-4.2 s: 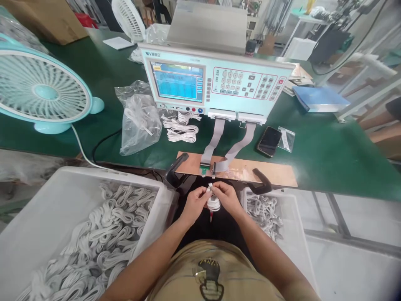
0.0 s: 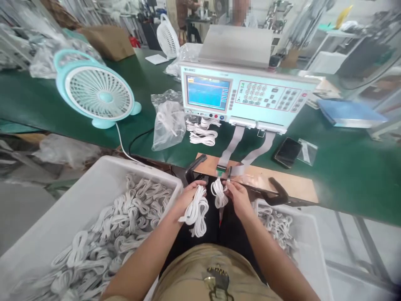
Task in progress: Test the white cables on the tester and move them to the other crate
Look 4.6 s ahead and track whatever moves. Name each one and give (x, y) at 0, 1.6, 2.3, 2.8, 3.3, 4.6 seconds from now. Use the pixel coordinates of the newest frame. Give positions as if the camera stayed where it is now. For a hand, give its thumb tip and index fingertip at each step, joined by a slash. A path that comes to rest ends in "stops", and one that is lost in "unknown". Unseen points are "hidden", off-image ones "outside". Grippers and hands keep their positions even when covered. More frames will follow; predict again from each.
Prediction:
coiled white cable: (200, 216) (225, 229) (221, 197) (228, 200) stops
coiled white cable: (191, 209) hidden (209, 207) (211, 213) (207, 207) (213, 202)
right hand: (227, 182)/(223, 183) (228, 220)/(225, 222) (228, 185)/(224, 187) (227, 183)/(224, 186) (227, 180)/(224, 184) (227, 180)/(222, 183)

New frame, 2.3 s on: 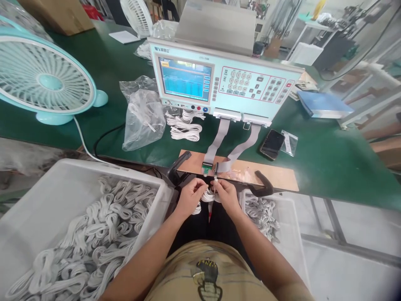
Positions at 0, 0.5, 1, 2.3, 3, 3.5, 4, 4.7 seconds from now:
coiled white cable: (209, 196) (215, 199) (214, 198) (213, 198) (213, 199) (232, 216) hidden hidden
coiled white cable: (196, 208) (198, 215) (193, 208) (200, 202) (203, 204) (206, 212) (228, 214) (217, 216)
left hand: (207, 187)/(207, 189) (205, 191)/(208, 187) (205, 184)/(205, 192) (207, 177)/(207, 186) (207, 177)/(205, 186) (207, 188)/(207, 196) (220, 198)/(216, 206) (215, 200)/(215, 207)
right hand: (215, 182)/(211, 185) (214, 181)/(211, 184) (214, 179)/(211, 181) (214, 178)/(209, 181) (214, 179)/(210, 182) (233, 196)/(232, 205) (234, 212)/(231, 204) (223, 209)/(214, 204)

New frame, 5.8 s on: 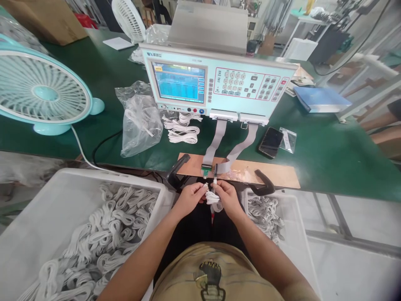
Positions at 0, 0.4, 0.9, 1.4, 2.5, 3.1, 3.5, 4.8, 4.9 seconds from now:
coiled white cable: hidden hidden hidden hidden hidden (190, 213) (211, 210) (220, 216) (215, 213)
coiled white cable: hidden hidden hidden hidden hidden (173, 223) (188, 209) (198, 220) (199, 221)
left hand: (207, 188)/(208, 193) (204, 183)/(203, 192) (206, 181)/(208, 188) (124, 207)/(121, 203) (134, 225)/(134, 221) (174, 200)/(178, 195) (204, 193)/(209, 185) (213, 205)/(215, 198) (215, 203)/(215, 201)
right hand: (214, 185)/(212, 187) (214, 183)/(211, 185) (214, 183)/(210, 184) (212, 184)/(212, 182) (210, 183)/(209, 183) (214, 182)/(211, 185) (214, 182)/(213, 187) (225, 209)/(223, 214) (220, 207)/(218, 211)

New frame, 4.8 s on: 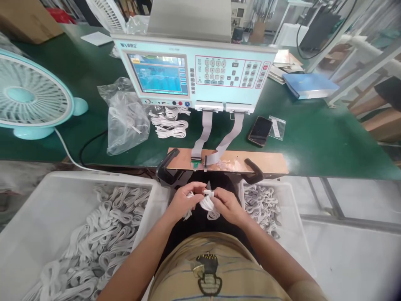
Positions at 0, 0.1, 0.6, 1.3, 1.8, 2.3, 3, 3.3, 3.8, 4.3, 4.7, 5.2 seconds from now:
coiled white cable: (209, 206) (204, 203) (205, 191) (206, 190) (203, 191) (203, 191) (203, 191) (231, 205) hidden hidden hidden hidden
coiled white cable: (188, 211) (189, 212) (190, 208) (189, 194) (189, 195) (188, 198) (189, 199) (197, 206) (210, 207) (216, 194) (213, 197) (206, 198)
left hand: (202, 195)/(205, 189) (204, 193)/(204, 192) (196, 188)/(200, 181) (197, 175)/(198, 184) (196, 173)/(197, 182) (194, 172)/(196, 182) (196, 171)/(196, 181) (198, 178)/(203, 186) (208, 182)/(209, 186) (212, 209)/(209, 212) (208, 205)/(212, 200) (204, 189)/(203, 189)
right hand: (214, 199)/(213, 203) (209, 196)/(208, 201) (204, 176)/(201, 179) (203, 173)/(202, 179) (202, 173)/(201, 178) (202, 172)/(198, 176) (201, 172)/(198, 178) (223, 188)/(225, 196) (210, 207)/(210, 211) (215, 198)/(217, 200) (215, 196)/(216, 190) (210, 186)/(208, 189)

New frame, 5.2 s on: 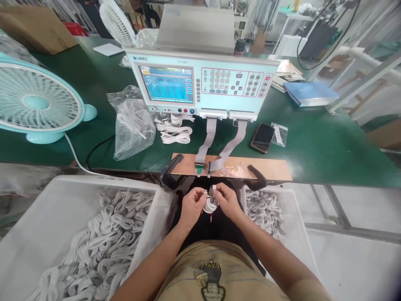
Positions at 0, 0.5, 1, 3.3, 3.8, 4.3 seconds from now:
coiled white cable: (210, 204) (205, 194) (205, 195) hidden hidden (201, 190)
left hand: (208, 195)/(206, 195) (203, 186)/(204, 187) (200, 183)/(200, 190) (120, 239)/(119, 234) (119, 292)/(119, 279) (122, 219)/(131, 202)
right hand: (214, 192)/(212, 196) (208, 182)/(208, 187) (207, 179)/(207, 183) unknown

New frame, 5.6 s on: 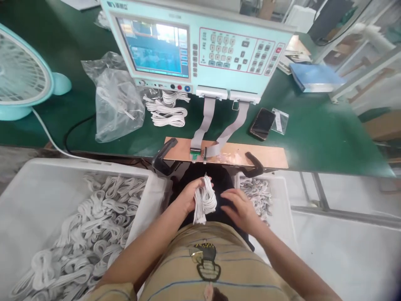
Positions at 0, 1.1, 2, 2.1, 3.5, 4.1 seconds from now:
coiled white cable: (209, 196) (205, 191) (203, 181) (203, 181) (197, 179) (199, 181)
coiled white cable: (199, 207) (191, 198) (189, 198) (189, 198) (187, 191) (189, 193)
left hand: (206, 183)/(209, 179) (198, 196)/(206, 185) (200, 175)/(199, 174) (200, 174)/(199, 174) (195, 166)/(197, 172) (196, 163)/(195, 171)
right hand: (229, 203)/(226, 194) (209, 181)/(203, 177) (205, 167)/(202, 170) (205, 167)/(202, 170) (203, 164)/(199, 166) (203, 163)/(198, 166)

